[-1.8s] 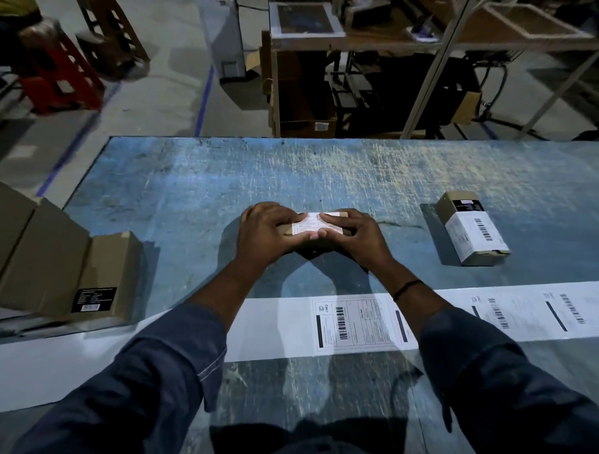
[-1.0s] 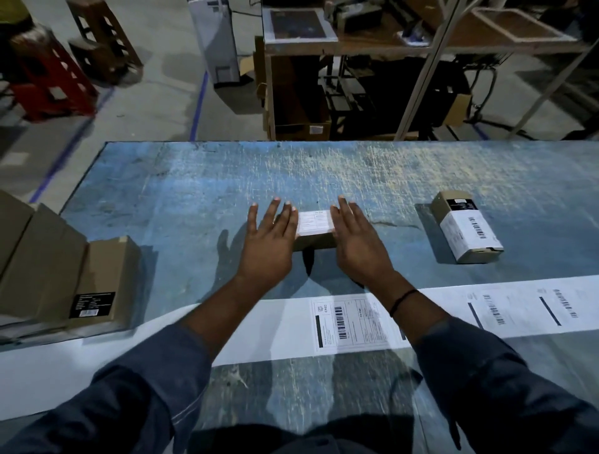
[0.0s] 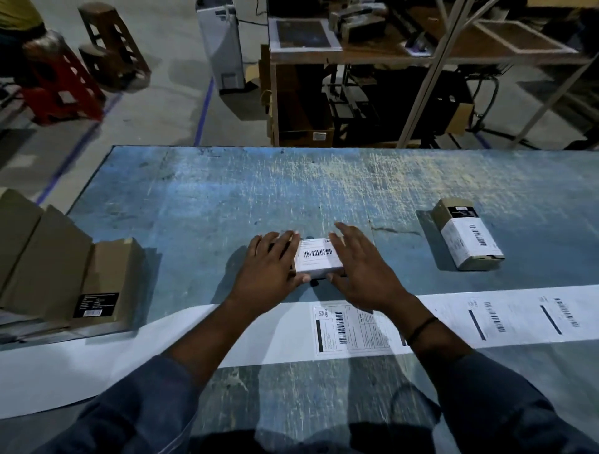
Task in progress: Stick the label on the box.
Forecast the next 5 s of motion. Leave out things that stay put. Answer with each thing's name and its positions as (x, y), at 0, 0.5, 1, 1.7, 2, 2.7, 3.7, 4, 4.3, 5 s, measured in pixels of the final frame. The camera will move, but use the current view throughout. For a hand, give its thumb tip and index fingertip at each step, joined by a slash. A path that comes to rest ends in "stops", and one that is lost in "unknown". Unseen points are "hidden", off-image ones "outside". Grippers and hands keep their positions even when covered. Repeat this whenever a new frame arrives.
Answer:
small cardboard box with white label: (314, 257) (307, 255) (312, 249) (441, 224) (447, 224) (478, 213) hidden hidden hidden (465, 230)
small cardboard box with black sticker: (109, 285) (109, 285) (109, 285) (109, 285) (109, 285) (109, 285) (109, 285) (95, 285) (108, 277) (315, 227)
small cardboard box with white label: (467, 234) (467, 234) (467, 234) (467, 234) (477, 222) (509, 215) hidden hidden hidden (501, 228)
left hand: (305, 274)/(293, 237) (279, 267)/(291, 255) (280, 259)/(295, 253) (391, 252)/(397, 249) (419, 243)/(424, 238) (428, 228)/(441, 215) (128, 322)/(133, 305) (103, 328)/(99, 338) (120, 310)/(115, 327) (284, 233)/(278, 249)
right hand: (331, 273)/(334, 234) (322, 273)/(330, 232) (310, 268)/(326, 229) (422, 250)/(458, 233) (432, 240)/(462, 233) (453, 223)/(486, 219) (160, 286)/(170, 267) (119, 271)/(125, 244) (136, 255)/(133, 228) (338, 238)/(349, 221)

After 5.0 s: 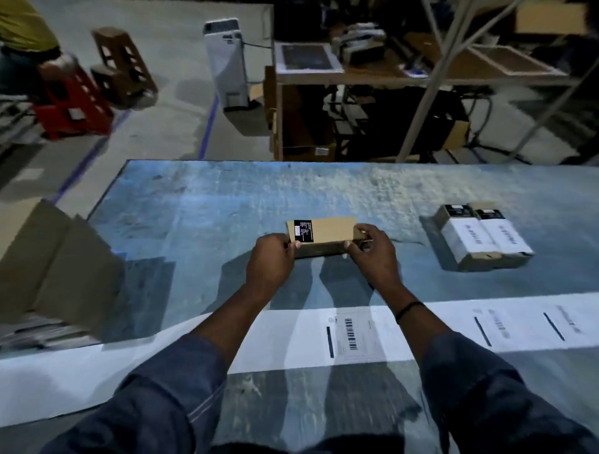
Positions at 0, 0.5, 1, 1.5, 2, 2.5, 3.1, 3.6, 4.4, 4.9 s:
white shipping label: (360, 333) (360, 333) (360, 333) (352, 342) (348, 344) (350, 343) (358, 330) (419, 314) (317, 321) (330, 316)
long white label backing strip: (295, 339) (295, 339) (295, 339) (305, 360) (295, 361) (294, 364) (289, 334) (278, 330) (299, 345) (299, 345)
left hand: (295, 242)/(289, 258) (306, 296)/(300, 288) (328, 349)/(320, 331) (328, 347)/(321, 344) (316, 349)/(314, 346) (312, 348)/(317, 346) (265, 335)/(270, 326) (214, 337)/(228, 313) (327, 335)/(324, 315) (313, 312)/(319, 313)
right hand: (346, 248)/(356, 231) (352, 288)/(356, 271) (343, 335)/(346, 328) (334, 338)/(348, 339) (321, 352)/(334, 351) (330, 352)/(328, 354) (387, 334)/(387, 342) (448, 313)/(459, 325) (357, 308)/(357, 305) (364, 304)/(362, 310)

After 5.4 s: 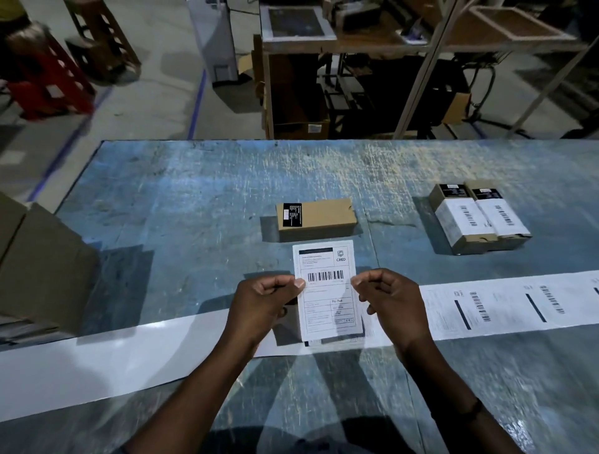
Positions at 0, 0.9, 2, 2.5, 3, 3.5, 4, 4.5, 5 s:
white shipping label: (328, 290) (332, 213) (322, 216) (326, 216) (324, 213) (329, 222) stops
left hand: (300, 280)/(302, 279) (302, 204)/(293, 203) (306, 206)/(296, 204) (307, 206)/(295, 201) (300, 214)/(301, 210) (304, 212)/(307, 201) (304, 211)/(303, 204) (301, 211)/(298, 203) (301, 238)/(307, 204)
right hand: (356, 279)/(356, 282) (351, 208)/(352, 208) (323, 214)/(330, 199) (330, 224)/(345, 199) (315, 225)/(330, 202) (346, 215)/(335, 195) (322, 206)/(325, 209) (330, 207)/(341, 206) (345, 232)/(340, 202)

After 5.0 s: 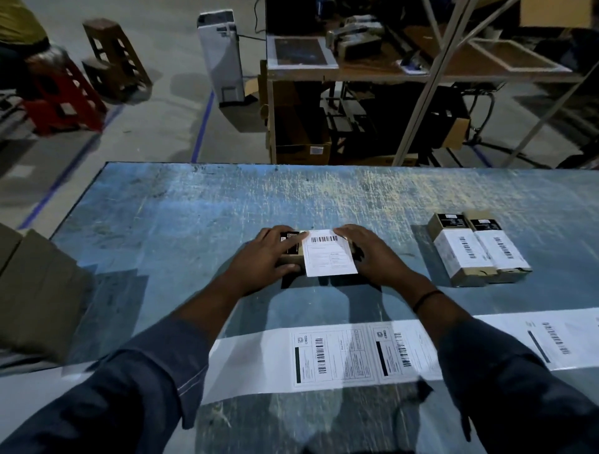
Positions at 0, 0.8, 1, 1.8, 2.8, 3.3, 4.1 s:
small cardboard box with black sticker: (315, 248) (311, 271) stops
white shipping label: (328, 253) (319, 256) (319, 262) stops
left hand: (296, 267)/(303, 233) (300, 284)/(306, 249) (302, 281)/(306, 249) (325, 263)/(302, 261) (298, 272)/(302, 248) (285, 279)/(291, 262) (313, 275)/(300, 258)
right hand: (341, 261)/(337, 231) (335, 284)/(326, 251) (334, 282)/(326, 252) (324, 260)/(326, 256) (340, 277)/(340, 243) (348, 282)/(348, 264) (324, 268)/(328, 249)

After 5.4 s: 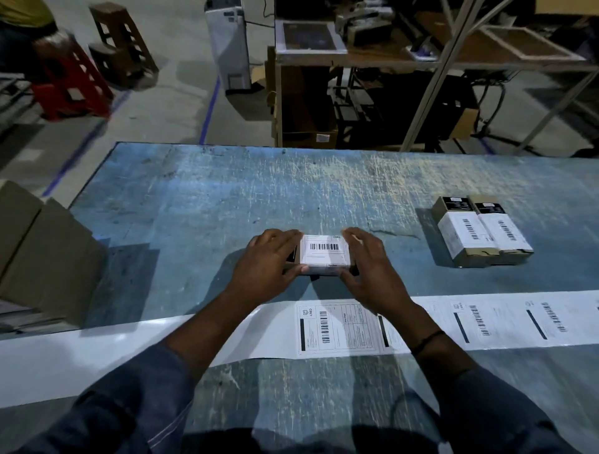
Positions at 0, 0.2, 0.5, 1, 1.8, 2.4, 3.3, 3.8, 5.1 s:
small cardboard box with black sticker: (318, 254) (316, 251) (313, 251) (322, 243) (516, 202) (516, 203) (505, 216) stops
small cardboard box with black sticker: (16, 217) (16, 217) (16, 217) (16, 217) (16, 217) (16, 217) (16, 217) (16, 217) (213, 220)
white shipping label: (324, 251) (322, 249) (324, 249) (327, 249) (515, 211) (512, 210) (509, 217) stops
left hand: (301, 266)/(297, 235) (301, 266)/(296, 237) (296, 265)/(303, 251) (288, 267)/(301, 262) (456, 228)/(462, 220) (472, 227)/(472, 225) (282, 286)/(283, 285) (64, 321)/(63, 320) (195, 260)/(144, 201)
right hand: (341, 269)/(346, 235) (341, 266)/(348, 235) (343, 266)/(354, 242) (318, 268)/(343, 243) (500, 223)/(521, 209) (497, 222)/(518, 208) (318, 283)/(317, 266) (105, 275)/(100, 254) (250, 229)/(259, 191)

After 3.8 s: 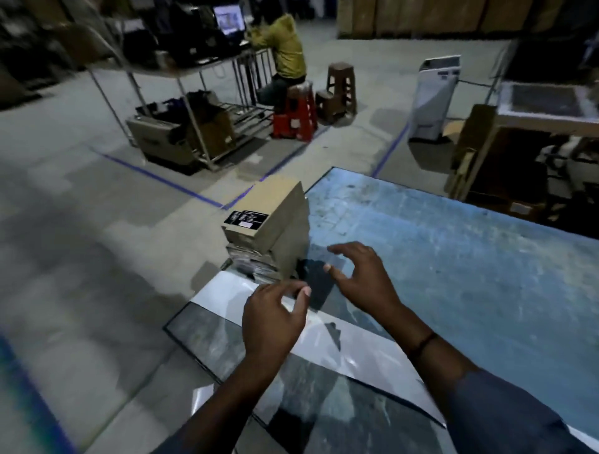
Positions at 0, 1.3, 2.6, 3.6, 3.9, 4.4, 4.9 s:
small cardboard box with black sticker: (265, 210) (427, 258) (522, 318) stops
long white label backing strip: (337, 344) (337, 344) (337, 344) (337, 344) (337, 344) (439, 412) (435, 407)
white shipping label: (478, 433) (478, 433) (478, 433) (478, 433) (478, 433) (457, 429) (455, 432)
left hand: (303, 286)/(302, 286) (403, 286)/(391, 225) (475, 326)/(475, 278) (466, 417)/(458, 382) (468, 417)/(461, 375) (467, 407)/(473, 395) (460, 395)/(478, 388)
right hand: (327, 266)/(327, 249) (461, 281)/(483, 249) (540, 363)/(575, 339) (484, 417)/(493, 415) (483, 415)/(490, 412) (477, 399)/(495, 409) (479, 397)/(489, 413)

